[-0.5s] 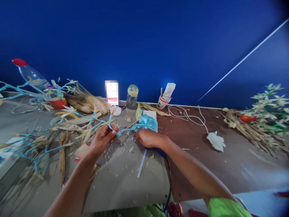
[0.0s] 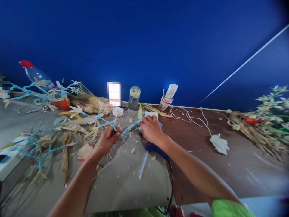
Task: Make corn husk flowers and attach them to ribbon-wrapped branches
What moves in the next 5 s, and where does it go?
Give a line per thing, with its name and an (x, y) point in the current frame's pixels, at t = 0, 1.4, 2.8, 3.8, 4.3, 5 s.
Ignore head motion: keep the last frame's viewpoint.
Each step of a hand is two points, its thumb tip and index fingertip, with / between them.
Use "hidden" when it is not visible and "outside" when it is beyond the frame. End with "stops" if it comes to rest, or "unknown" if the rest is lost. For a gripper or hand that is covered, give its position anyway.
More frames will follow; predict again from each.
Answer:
blue ribbon-wrapped branch with corn husk flowers: (98, 119) (90, 119) (100, 120) (101, 120) (99, 120) (82, 124)
black-handled scissors: hidden (141, 136) (129, 143) (128, 146) stops
left hand: (121, 133)/(120, 132) (117, 130)/(116, 130) (117, 128)/(115, 129) (114, 129)/(117, 125) (115, 129)/(114, 130) (114, 128)/(113, 130)
right hand: (142, 128)/(142, 127) (152, 141)/(145, 138) (130, 151)/(126, 148) (133, 152)/(124, 152) stops

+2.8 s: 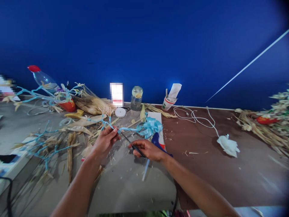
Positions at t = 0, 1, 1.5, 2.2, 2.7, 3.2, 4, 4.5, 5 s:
blue ribbon-wrapped branch with corn husk flowers: (102, 121) (103, 121) (101, 121) (84, 126) (85, 125) (83, 127) (86, 126) (88, 126) (101, 125)
black-handled scissors: (131, 145) (130, 148) (130, 149) (129, 150) (130, 149) (132, 147) (132, 149) (131, 149) (130, 147)
right hand: (132, 153)/(129, 149) (135, 154)/(126, 154) (135, 157)/(127, 155) (137, 156)/(126, 156) (140, 151)/(128, 156) (141, 147)/(129, 155) (142, 148)/(130, 155) (136, 153)/(129, 156) (134, 155)/(130, 149)

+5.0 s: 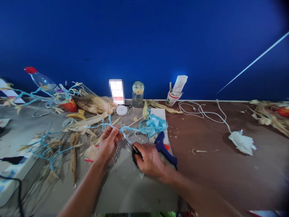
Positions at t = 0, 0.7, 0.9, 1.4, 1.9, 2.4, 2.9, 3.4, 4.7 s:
blue ribbon-wrapped branch with corn husk flowers: (99, 125) (111, 120) (110, 121) (112, 120) (110, 121) (109, 120) (105, 120) (107, 123) (103, 122)
black-handled scissors: (132, 146) (133, 151) (132, 151) (133, 150) (133, 149) (132, 149) (131, 149) (134, 149) (132, 153)
right hand: (137, 155)/(132, 149) (131, 160)/(130, 153) (132, 160)/(130, 152) (135, 158)/(130, 152) (136, 157)/(133, 155) (136, 159)/(130, 154) (133, 159)/(129, 154) (134, 156)/(131, 154) (135, 160)/(129, 160)

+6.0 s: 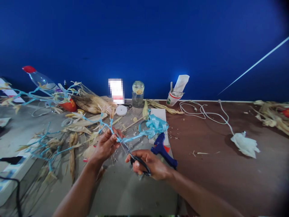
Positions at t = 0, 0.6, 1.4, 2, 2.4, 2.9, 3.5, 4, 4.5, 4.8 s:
blue ribbon-wrapped branch with corn husk flowers: (100, 122) (100, 122) (100, 121) (106, 122) (104, 120) (106, 121) (107, 120) (107, 121) (109, 121) (108, 125)
left hand: (117, 135)/(117, 137) (116, 136)/(117, 139) (116, 134)/(116, 135) (119, 138)/(120, 139) (117, 139)/(118, 142) (117, 141)/(119, 145) (117, 141)/(118, 145) (116, 143)/(118, 146) (121, 138)/(124, 138) (123, 141)/(124, 138)
right hand: (135, 164)/(128, 163) (135, 166)/(123, 164) (124, 167)/(124, 163) (138, 156)/(127, 160) (133, 162)/(129, 162) (137, 164)/(129, 164) (127, 169)/(128, 164) (131, 171)/(131, 166) (131, 159)/(129, 157) (129, 161)/(129, 158)

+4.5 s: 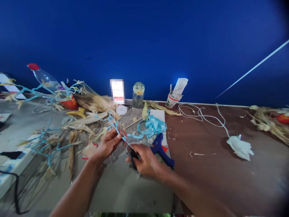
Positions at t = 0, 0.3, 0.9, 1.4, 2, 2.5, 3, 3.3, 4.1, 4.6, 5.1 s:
blue ribbon-wrapped branch with corn husk flowers: (110, 119) (108, 124) (108, 124) (105, 126) (103, 125) (97, 124) (86, 130) (83, 134) (92, 121) stops
black-handled scissors: (131, 150) (130, 152) (129, 149) (133, 152) (130, 153) (139, 136) (135, 156) (128, 155) (129, 158) stops
left hand: (121, 137)/(124, 137) (122, 139)/(123, 137) (122, 139)/(124, 137) (123, 139)/(123, 139) (124, 142)/(124, 142) (118, 137)/(119, 136) (115, 130)/(114, 129) (116, 130)/(117, 126) (118, 131)/(116, 127) (116, 130)/(113, 129) (119, 131)/(116, 128)
right hand: (129, 158)/(128, 156) (128, 159)/(128, 157) (128, 157)/(127, 150) (127, 160)/(125, 152) (127, 161)/(124, 157) (138, 145)/(139, 133) (139, 166)/(138, 159) (130, 168)/(133, 159) (123, 129)/(121, 133) (122, 133)/(119, 136) (124, 136)/(123, 138)

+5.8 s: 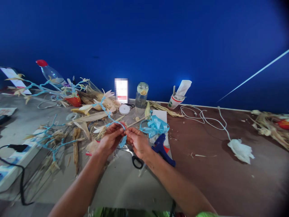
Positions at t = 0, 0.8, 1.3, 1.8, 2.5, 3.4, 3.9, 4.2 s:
blue ribbon-wrapped branch with corn husk flowers: (104, 110) (111, 109) (106, 108) (109, 102) (106, 108) (111, 102) (104, 107) (104, 106)
left hand: (124, 130)/(124, 125) (125, 130)/(124, 126) (125, 130)/(122, 129) (123, 128)/(123, 124) (125, 130)/(125, 131) (124, 128)/(122, 128) (125, 131)/(125, 132) (125, 131)/(127, 133)

